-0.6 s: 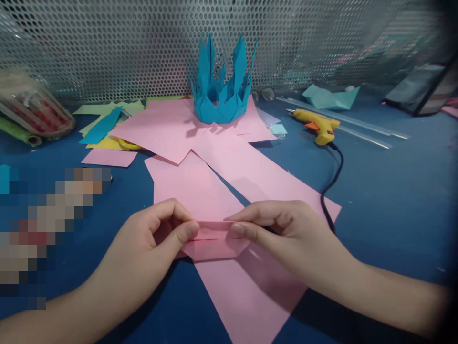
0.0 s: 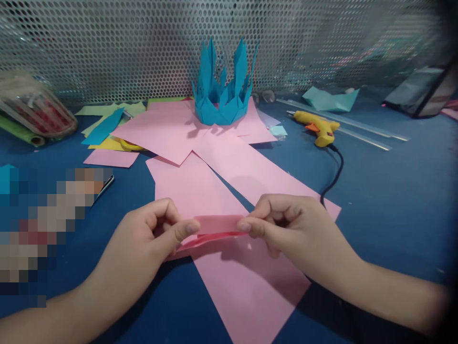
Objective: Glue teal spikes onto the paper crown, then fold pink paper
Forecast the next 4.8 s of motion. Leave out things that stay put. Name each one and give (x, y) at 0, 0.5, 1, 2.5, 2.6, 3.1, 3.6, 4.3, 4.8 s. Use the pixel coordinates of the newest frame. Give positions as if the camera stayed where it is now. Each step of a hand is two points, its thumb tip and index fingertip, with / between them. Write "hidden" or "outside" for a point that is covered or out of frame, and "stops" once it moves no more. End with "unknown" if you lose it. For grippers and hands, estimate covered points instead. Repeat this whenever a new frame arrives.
small folded pink paper: (217, 230) (217, 213) (215, 206) (215, 236) (214, 236) (214, 237) (214, 237) (216, 237) (218, 236)
left hand: (200, 219)/(175, 245) (193, 228)/(192, 215) (187, 225)/(193, 226) (199, 272)/(212, 268) (194, 274)/(210, 270) (189, 278)/(207, 261) (198, 264)/(204, 261) (218, 266)/(216, 257) (200, 278)/(219, 262)
right hand: (228, 223)/(249, 237) (251, 218)/(239, 227) (236, 227)/(219, 203) (232, 249)/(222, 247) (235, 248)/(222, 246) (229, 252)/(216, 244) (228, 253)/(219, 248) (229, 253)/(226, 250) (243, 250)/(225, 246)

